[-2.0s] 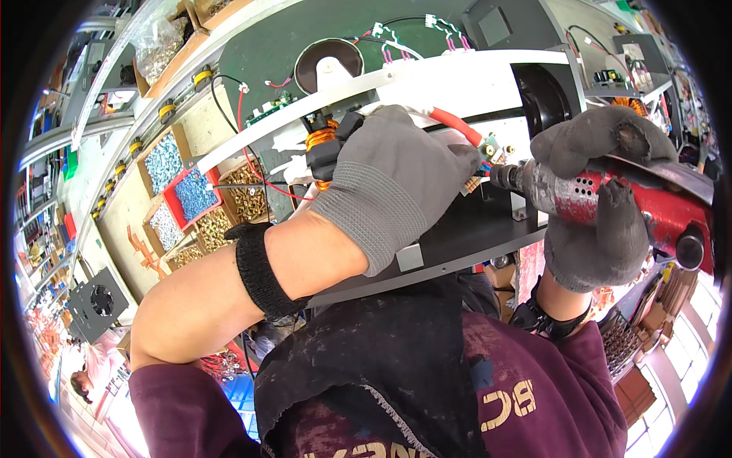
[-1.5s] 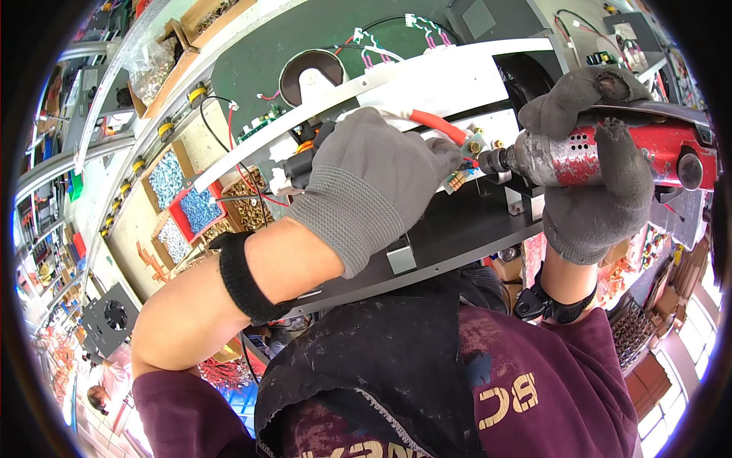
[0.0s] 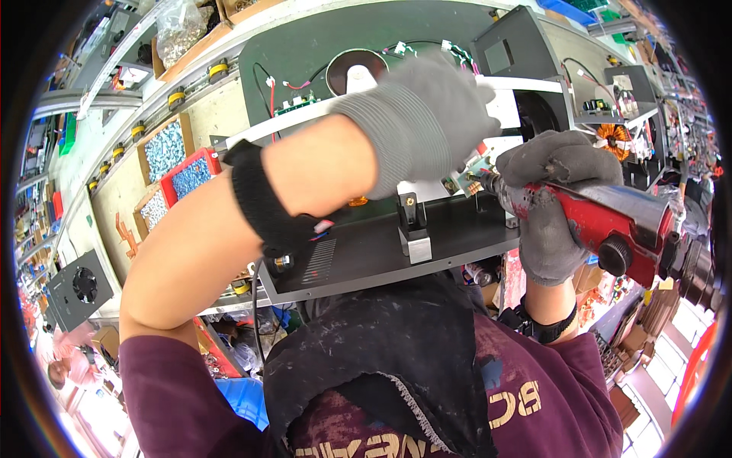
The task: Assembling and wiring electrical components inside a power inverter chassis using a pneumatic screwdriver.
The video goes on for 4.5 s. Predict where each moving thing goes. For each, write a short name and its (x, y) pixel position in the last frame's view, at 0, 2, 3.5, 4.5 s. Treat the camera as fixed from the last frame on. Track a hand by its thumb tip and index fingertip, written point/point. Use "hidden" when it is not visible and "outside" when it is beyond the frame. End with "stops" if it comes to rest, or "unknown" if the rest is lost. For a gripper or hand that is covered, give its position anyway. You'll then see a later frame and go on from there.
red pneumatic screwdriver: (589, 215) (602, 194) (610, 277) (561, 307)
left hand: (447, 155)/(467, 131) (456, 172)/(476, 130) (218, 166)/(217, 156) (217, 168)/(216, 163)
right hand: (527, 192)/(561, 167) (565, 176)/(591, 141) (638, 291)/(641, 254) (602, 367)/(632, 273)

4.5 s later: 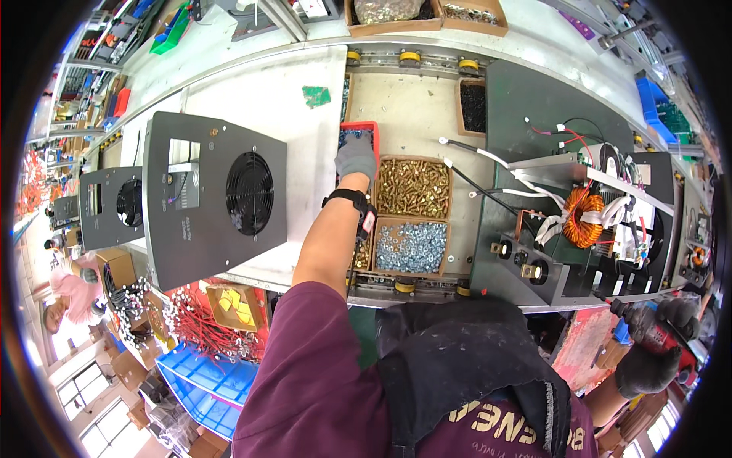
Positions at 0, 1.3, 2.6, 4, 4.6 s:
red pneumatic screwdriver: (654, 332) (630, 422) (241, 434) (644, 414) (707, 301)
yellow insulating plate: hidden hidden hidden (345, 321) (642, 229)
small blue-silver screw: hidden (514, 281) (335, 271) (585, 332) (678, 259)
left hand: (364, 147)/(362, 142) (524, 331)/(532, 329) (272, 295)/(298, 316) (316, 325)/(321, 316) (645, 219)/(636, 212)
right hand: (674, 359)/(686, 314) (634, 438)/(654, 410) (246, 454)/(233, 433) unknown

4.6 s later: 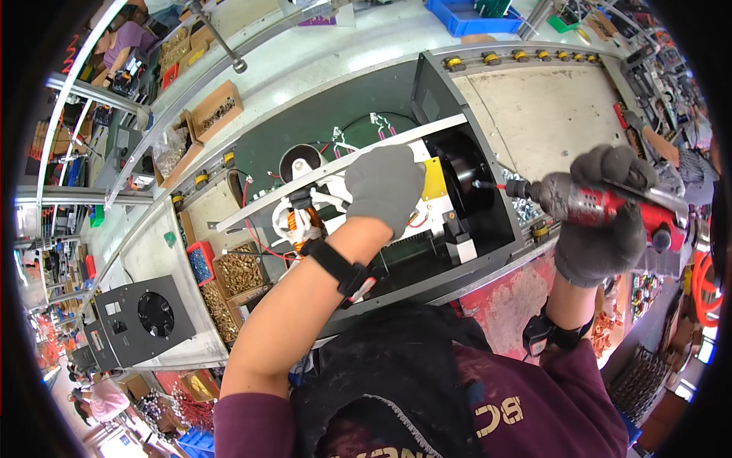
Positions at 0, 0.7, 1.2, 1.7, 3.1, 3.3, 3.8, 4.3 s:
red pneumatic screwdriver: (606, 207) (496, 120) (479, 117) (538, 147) (521, 161) (509, 172) (476, 222) (469, 167)
small blue-silver screw: (477, 184) hidden hidden (422, 153) stops
left hand: (416, 168)/(400, 172) (418, 193)/(402, 170) (416, 191)/(400, 165) (403, 171)/(397, 162) (373, 137)/(392, 178) (372, 139)/(387, 172) (379, 133)/(395, 159) (374, 170)/(387, 166)
right hand: (630, 220)/(629, 174) (473, 121)/(480, 88) (447, 117)/(447, 86) (531, 129)/(526, 91) (540, 165)/(525, 123) (499, 173)/(503, 133) (454, 230)/(478, 201) (438, 160)/(453, 139)

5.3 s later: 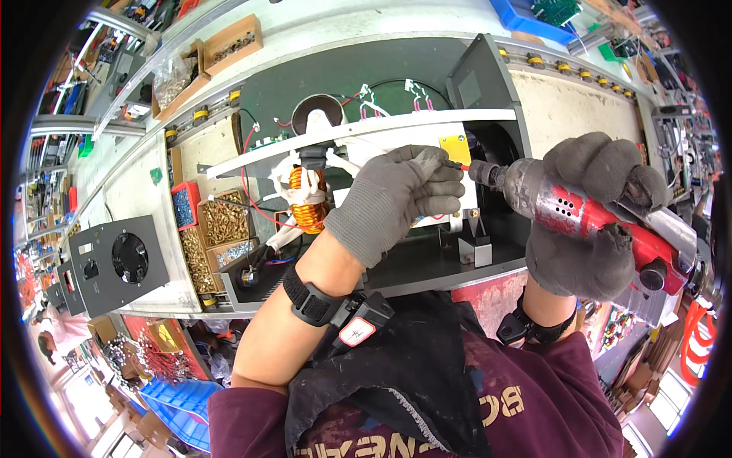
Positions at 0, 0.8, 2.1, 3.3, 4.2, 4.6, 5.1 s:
red pneumatic screwdriver: (589, 218) (584, 207) (512, 106) (578, 241) (550, 168) (563, 151) (550, 126)
left hand: (434, 150)/(446, 157) (420, 132)/(433, 162) (393, 162)/(408, 168) (433, 153)/(441, 190) (428, 160)/(451, 197) (429, 162)/(451, 200) (431, 163)/(454, 204)
right hand: (616, 247)/(617, 201) (603, 250)/(617, 200) (483, 93)/(491, 76) (597, 278)/(621, 213) (521, 152)/(533, 136) (551, 137)/(554, 100) (542, 108)/(542, 77)

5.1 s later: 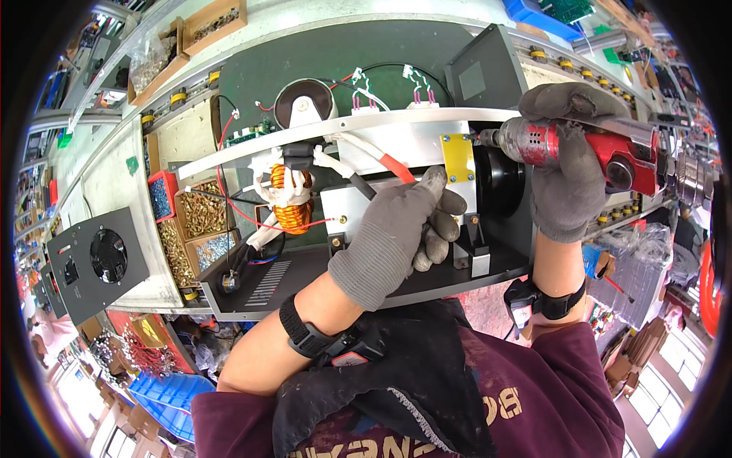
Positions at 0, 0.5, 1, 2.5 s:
red pneumatic screwdriver: (574, 148) (559, 126) (562, 195) (466, 304)
left hand: (434, 169)/(455, 214) (434, 182)/(450, 212) (320, 233)/(339, 218) (255, 252)/(255, 248)
right hand: (570, 127)/(572, 91) (542, 98)/(542, 79) (556, 190)/(570, 141) (459, 307)/(475, 301)

